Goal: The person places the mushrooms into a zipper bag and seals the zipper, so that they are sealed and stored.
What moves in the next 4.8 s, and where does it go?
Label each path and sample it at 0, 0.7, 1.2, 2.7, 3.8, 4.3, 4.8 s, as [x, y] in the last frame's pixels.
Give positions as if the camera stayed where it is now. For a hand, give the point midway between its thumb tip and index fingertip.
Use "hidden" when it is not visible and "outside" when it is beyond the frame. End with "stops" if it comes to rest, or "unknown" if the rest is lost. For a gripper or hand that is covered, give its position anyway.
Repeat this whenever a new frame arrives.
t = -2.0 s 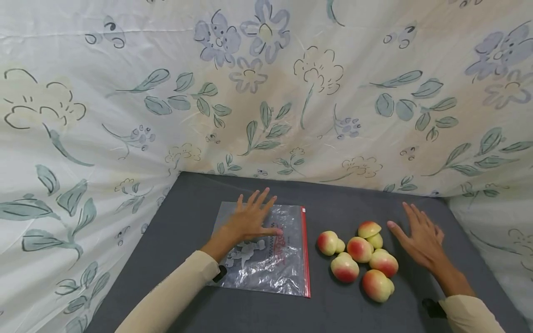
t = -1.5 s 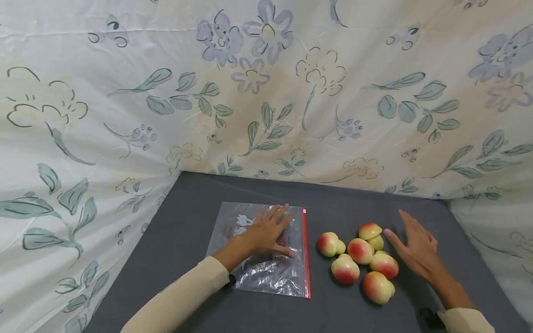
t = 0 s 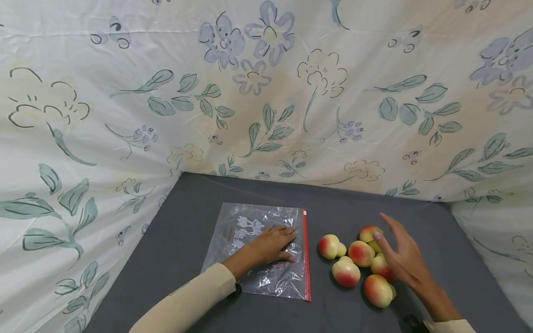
right hand: [381, 224] [366, 226] [352, 229] [307, 257] [306, 265] [305, 268] [305, 269]

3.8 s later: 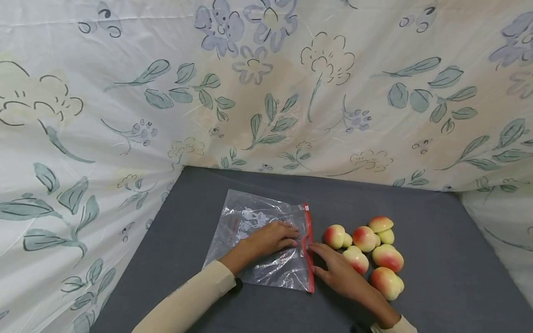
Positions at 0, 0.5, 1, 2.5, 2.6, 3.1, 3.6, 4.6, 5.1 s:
left hand: [301, 241] [302, 240] [305, 242] [300, 240] [299, 239] [298, 238] [296, 234] [296, 236] [292, 233]
right hand: [312, 259] [310, 262] [311, 263] [310, 263] [310, 263] [309, 262] [309, 260] [317, 265] [327, 264]

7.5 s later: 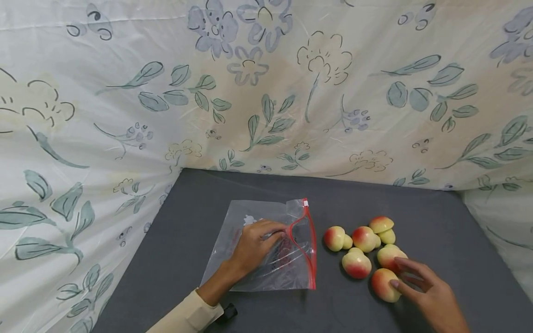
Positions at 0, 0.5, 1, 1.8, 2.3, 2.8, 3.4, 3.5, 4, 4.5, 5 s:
red and yellow toy mushroom: [386, 285] [386, 285] [385, 288] [385, 289] [384, 289] [384, 288] [385, 280] [385, 278] [384, 273] [380, 265] [375, 262]
right hand: [394, 269] [394, 271] [395, 275] [393, 286] [392, 289] [392, 287] [394, 280] [395, 279] [395, 272] [391, 264] [386, 261]

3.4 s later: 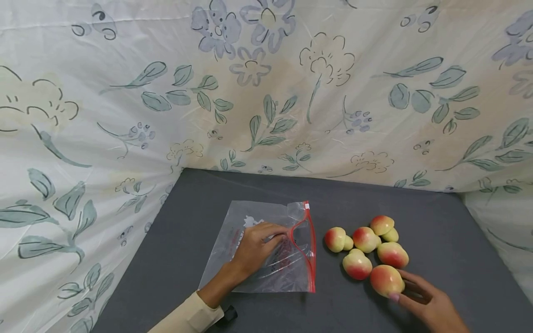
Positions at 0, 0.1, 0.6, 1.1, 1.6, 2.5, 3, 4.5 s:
red and yellow toy mushroom: [387, 281] [387, 279] [387, 273] [382, 266] [377, 263] [350, 253] [339, 252] [314, 250]
right hand: [395, 281] [396, 280] [396, 274] [392, 265] [387, 262] [359, 255] [347, 255] [320, 254]

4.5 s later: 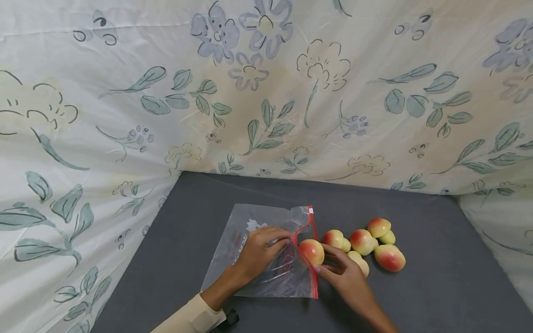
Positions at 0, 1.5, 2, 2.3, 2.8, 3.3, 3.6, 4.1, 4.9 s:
red and yellow toy mushroom: [311, 253] [276, 260] stops
right hand: [318, 256] [319, 256] [331, 255] [341, 255] [352, 255] [362, 255] [368, 257] [376, 258] [392, 256]

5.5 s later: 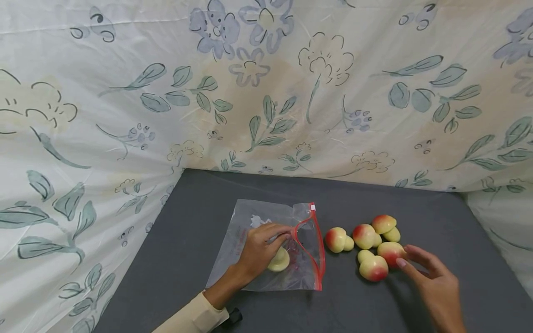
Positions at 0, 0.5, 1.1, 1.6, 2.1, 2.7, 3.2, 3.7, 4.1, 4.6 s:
right hand: [405, 253] [406, 251] [402, 250] [398, 250] [399, 250] [402, 250] [404, 250] [403, 248] [398, 250] [391, 250]

